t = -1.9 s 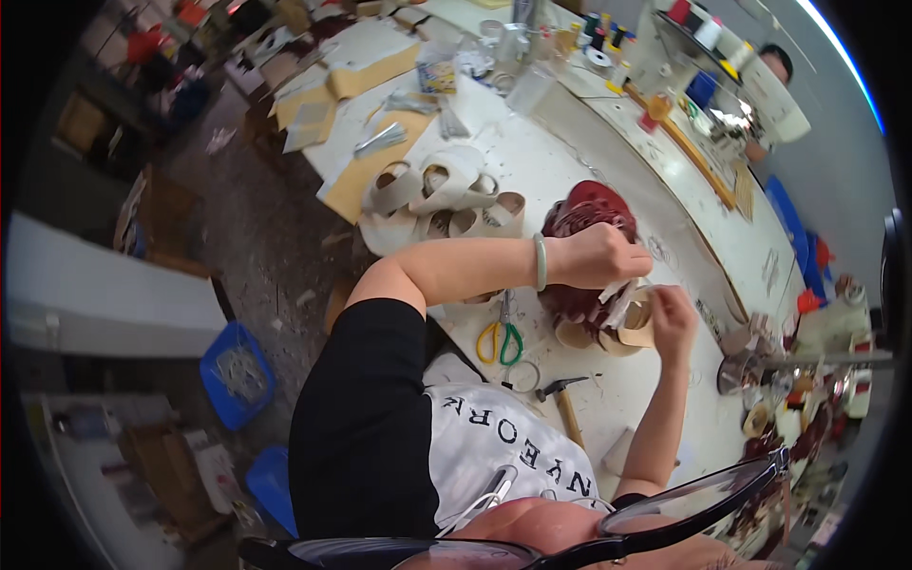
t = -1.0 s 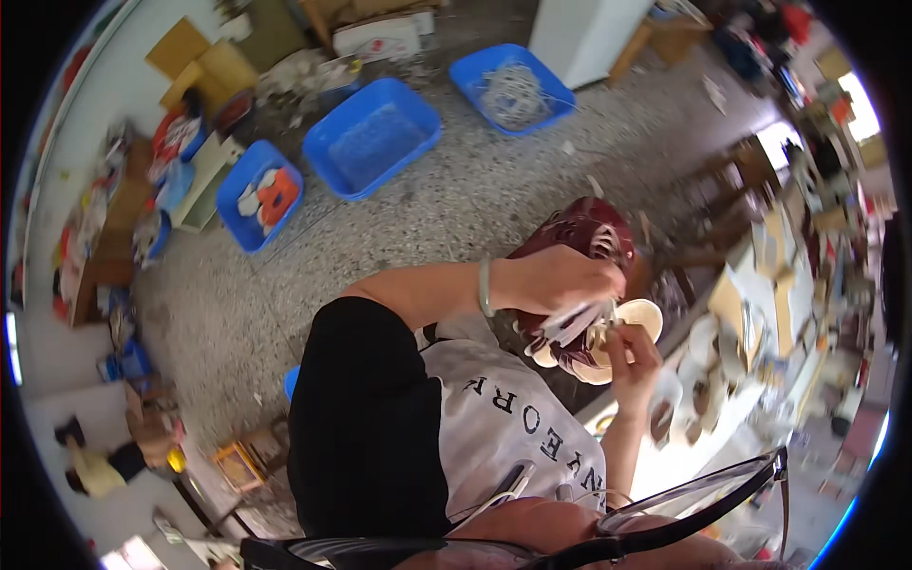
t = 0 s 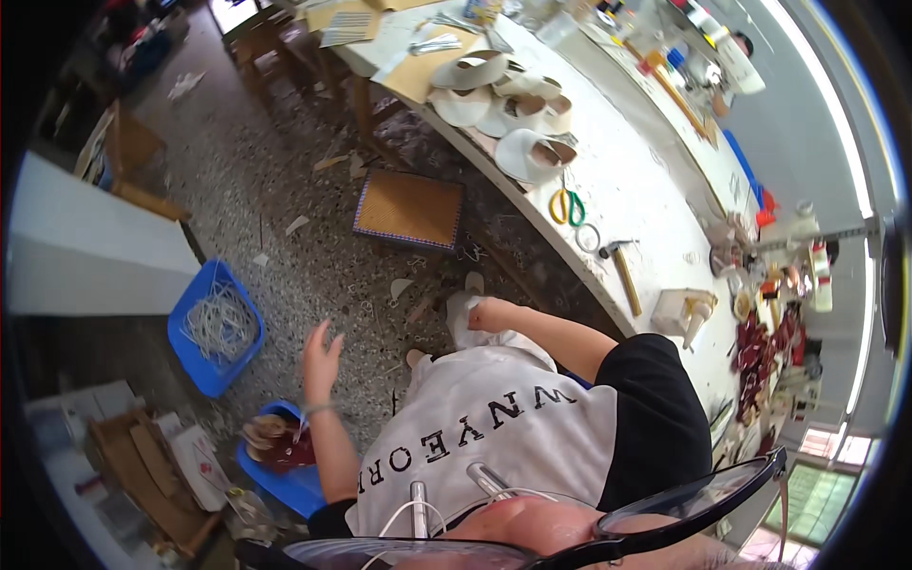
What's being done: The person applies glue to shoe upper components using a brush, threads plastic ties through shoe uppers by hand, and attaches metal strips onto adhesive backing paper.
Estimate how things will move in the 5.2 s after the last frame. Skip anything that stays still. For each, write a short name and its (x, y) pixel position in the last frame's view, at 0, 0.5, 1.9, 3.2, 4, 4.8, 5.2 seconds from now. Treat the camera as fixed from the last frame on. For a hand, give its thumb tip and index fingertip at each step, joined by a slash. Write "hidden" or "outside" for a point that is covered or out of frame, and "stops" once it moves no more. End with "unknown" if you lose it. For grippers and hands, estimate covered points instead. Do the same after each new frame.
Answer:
white shoe upper: (459, 103) (459, 103) (433, 72) (583, 92) stops
white and beige shoe upper: (549, 111) (549, 111) (549, 111) (549, 111) (578, 114) (636, 172) (633, 152)
bunch of white shoe uppers: (477, 71) (477, 71) (477, 71) (477, 71) (529, 80) (575, 117) (575, 117)
left hand: (334, 344)/(320, 329) (689, 132)/(685, 108) (437, 48)/(433, 45) (539, 74)/(546, 59) (515, 81)/(510, 68) (540, 108)/(529, 90) (440, 148)/(439, 129)
right hand: (470, 331)/(474, 328) (553, 207)/(553, 210) (577, 193)/(575, 205) (538, 167)/(540, 171) (581, 130)/(580, 131) (640, 198)/(650, 210) (587, 191)/(593, 187)

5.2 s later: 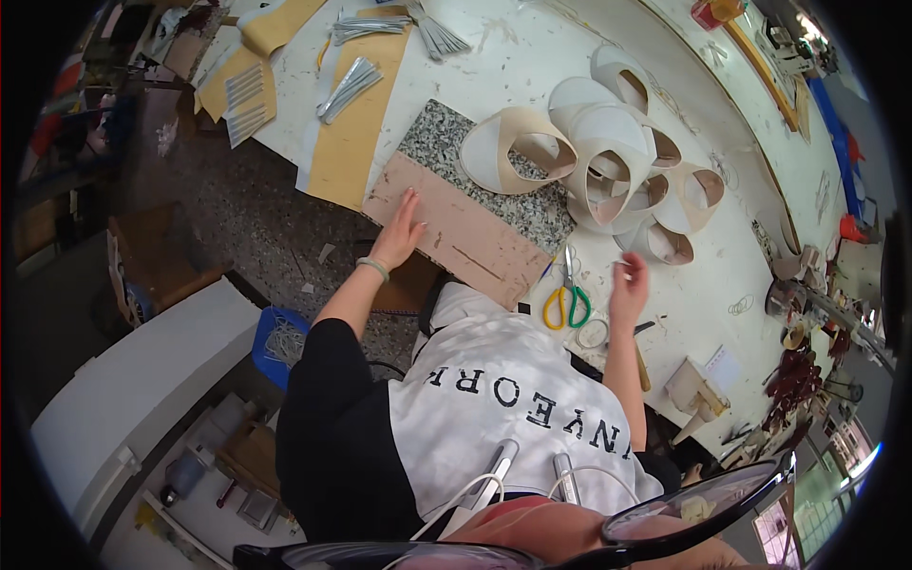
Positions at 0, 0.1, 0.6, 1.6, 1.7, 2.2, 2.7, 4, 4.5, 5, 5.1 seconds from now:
white and beige shoe upper: (516, 151) (516, 151) (516, 151) (516, 151) (516, 151) (521, 138) (529, 91) stops
bundle of metal strips: (348, 90) (348, 90) (348, 90) (348, 90) (348, 90) (348, 90) (348, 90) (379, 75) (365, 75) (326, 93) (353, 97)
small backing sheet with attached strips: (248, 101) (248, 101) (248, 101) (248, 101) (248, 101) (248, 101) (248, 101) (254, 98) (247, 110) (208, 91) (206, 60)
left hand: (421, 226)/(414, 195) (412, 227)/(405, 196) (427, 222)/(432, 192) (436, 239)/(444, 200) (437, 236)/(444, 196) (439, 224)/(443, 189) (327, 141)/(323, 122) (248, 124)/(249, 127) (240, 130)/(239, 126) (237, 79)/(239, 68) (265, 68)/(266, 57)
right hand: (617, 266)/(627, 255) (581, 274)/(587, 260) (484, 280)/(495, 252) (497, 277)/(512, 249) (497, 275)/(513, 248) (523, 157)/(533, 131) (460, 61)/(475, 50) (390, 84)/(387, 68) (375, 87)/(383, 74) (345, 107)/(351, 99) (360, 116)/(369, 109)

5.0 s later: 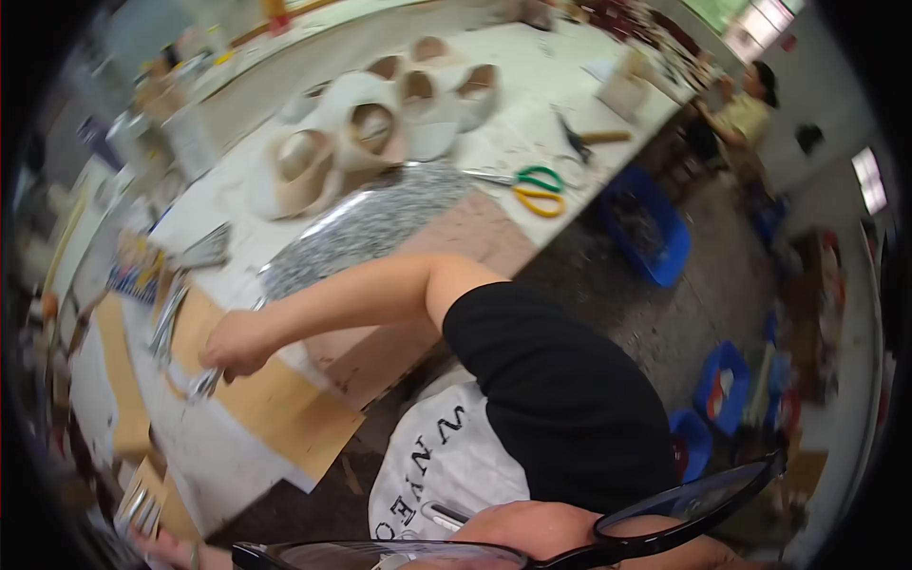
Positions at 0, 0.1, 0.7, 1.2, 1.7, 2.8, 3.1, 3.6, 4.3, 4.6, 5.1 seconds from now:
bundle of metal strips: (205, 382) (219, 347) (392, 263) (437, 247) (171, 306) (297, 229) (387, 189) (442, 202) (453, 203) stops
small backing sheet with attached strips: (148, 509) (110, 478) (189, 475) stops
large yellow adhesive backing sheet: (264, 392) (264, 392) (264, 392) (264, 392) (264, 392) (225, 420) (212, 259) (337, 294) stops
metal strip: hidden hidden hidden hidden hidden hidden hidden hidden (414, 252) (422, 308) (435, 296)
left hand: (157, 478)/(149, 470) (161, 444)/(153, 437) (180, 447)/(175, 445) (228, 399)/(211, 413) (235, 382)/(217, 394) (156, 508)/(141, 479) (131, 331)/(134, 308) (303, 312)/(277, 297) (423, 296)/(421, 287) (418, 320)/(419, 312) (387, 342)/(394, 335)
right hand: (233, 374)/(228, 364) (247, 357)/(245, 342) (414, 281)/(409, 265) (438, 271)/(432, 252) (188, 292)/(174, 284) (221, 339)/(242, 339) (358, 182)/(352, 203) (448, 221)/(442, 192) (445, 252)/(418, 247) (440, 303)/(420, 297) (512, 246)/(508, 250)

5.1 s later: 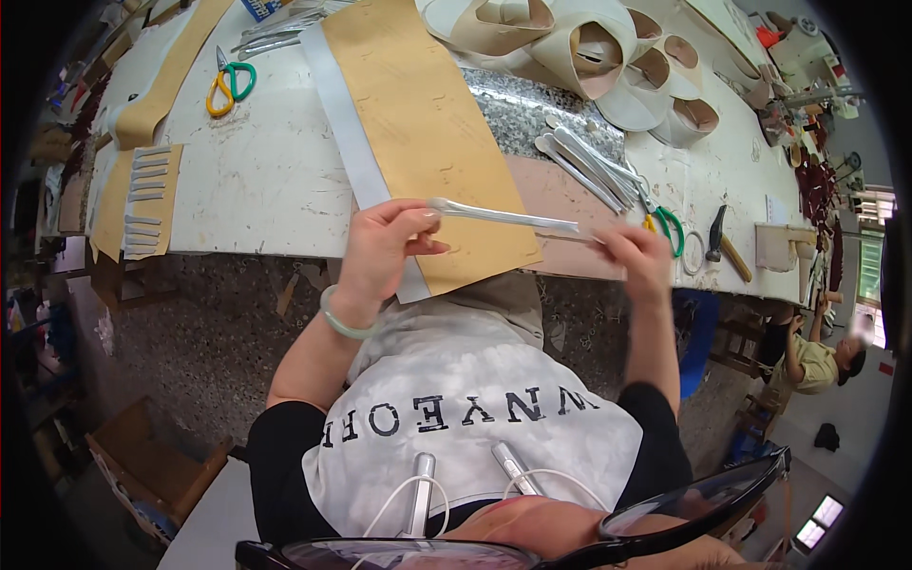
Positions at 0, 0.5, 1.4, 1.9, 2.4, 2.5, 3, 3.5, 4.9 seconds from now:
metal strip: (506, 217) (497, 214) (439, 236) (453, 232) (466, 221) (459, 240) stops
left hand: (429, 215)/(440, 214) (441, 228)/(445, 210) (404, 216)/(399, 208) (407, 253)/(407, 245) (404, 255)/(435, 244) (402, 258)/(432, 246) (426, 249)/(445, 233) (494, 227)/(497, 219) (490, 235)/(497, 231)
right hand: (605, 242)/(598, 241) (514, 233)/(520, 215) (444, 236)/(450, 229) (496, 215)/(504, 213) (534, 202)/(550, 190) (568, 174)/(582, 167) (570, 158)/(576, 144) (531, 229)/(521, 214) (516, 245)/(511, 200)

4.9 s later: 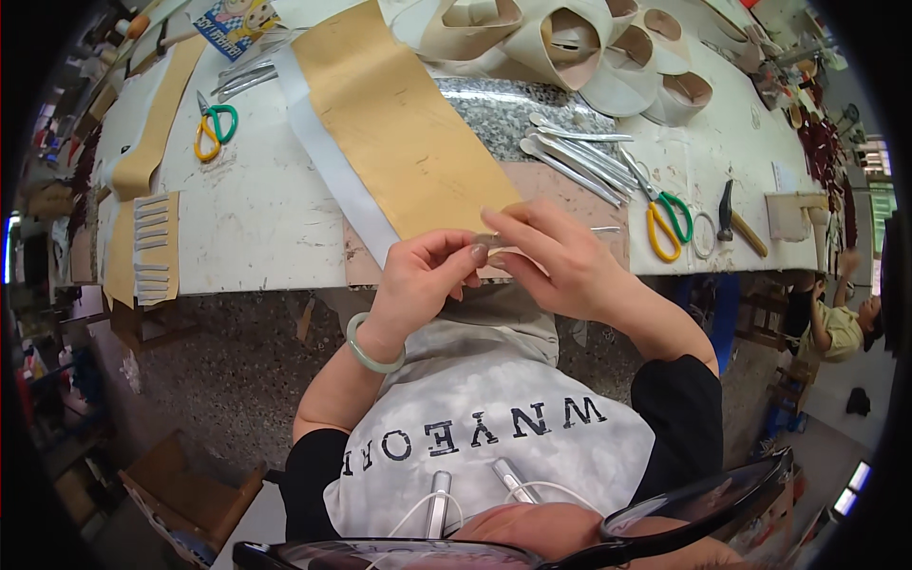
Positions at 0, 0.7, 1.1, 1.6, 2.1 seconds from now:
metal strip: (542, 235) (470, 255) (443, 242) (432, 259) (446, 250)
left hand: (478, 251)/(486, 245) (402, 257)/(410, 260) (394, 266)/(394, 257) (389, 273)/(390, 260) (403, 275)/(400, 265)
right hand: (505, 258)/(493, 214) (653, 304)/(672, 305) (463, 251)/(464, 238) (442, 253)/(448, 245) (495, 231)/(504, 227)

